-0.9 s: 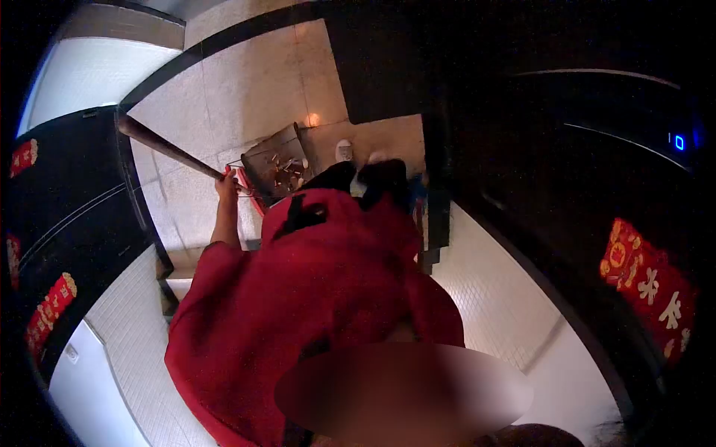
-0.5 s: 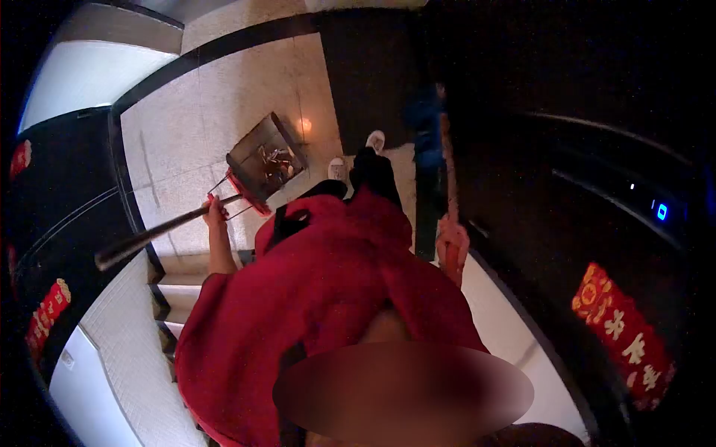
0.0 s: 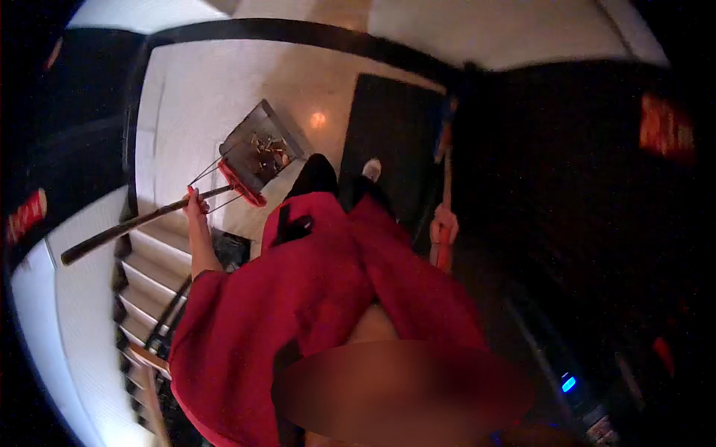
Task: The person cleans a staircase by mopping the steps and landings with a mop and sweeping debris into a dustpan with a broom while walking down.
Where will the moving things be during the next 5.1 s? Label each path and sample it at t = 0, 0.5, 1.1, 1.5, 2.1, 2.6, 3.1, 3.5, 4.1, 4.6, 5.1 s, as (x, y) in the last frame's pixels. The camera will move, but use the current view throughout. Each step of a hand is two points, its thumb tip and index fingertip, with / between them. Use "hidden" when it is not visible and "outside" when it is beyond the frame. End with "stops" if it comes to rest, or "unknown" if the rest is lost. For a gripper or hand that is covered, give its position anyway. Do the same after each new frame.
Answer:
long-handled gray dustpan: (257, 153) (186, 228) (190, 228) (211, 231) (204, 268) (171, 273) (152, 250) (161, 251) (175, 275) (196, 297) (189, 295)
blue cloth broom with wooden handle: (445, 129) (323, 198) (167, 134) (249, 128) (290, 242) (222, 241) (114, 199) (119, 210) (164, 219) (149, 237) (139, 235)
left hand: (195, 191)/(192, 195) (169, 251)/(169, 254) (173, 266)/(173, 269) (187, 268)/(187, 271) (190, 286)/(187, 289) (169, 300)/(169, 302) (155, 278)/(156, 281) (162, 286)/(163, 290) (183, 305)/(184, 308) (203, 312)/(203, 314) (198, 318)/(200, 321)
right hand: (447, 217)/(440, 212) (346, 254)/(346, 261) (225, 174)/(220, 173) (304, 210)/(300, 208) (317, 290)/(320, 294) (246, 293)/(247, 298) (122, 216)/(120, 217) (133, 212)/(133, 212) (167, 237)/(167, 240) (142, 241)/(140, 242) (134, 240)/(132, 240)

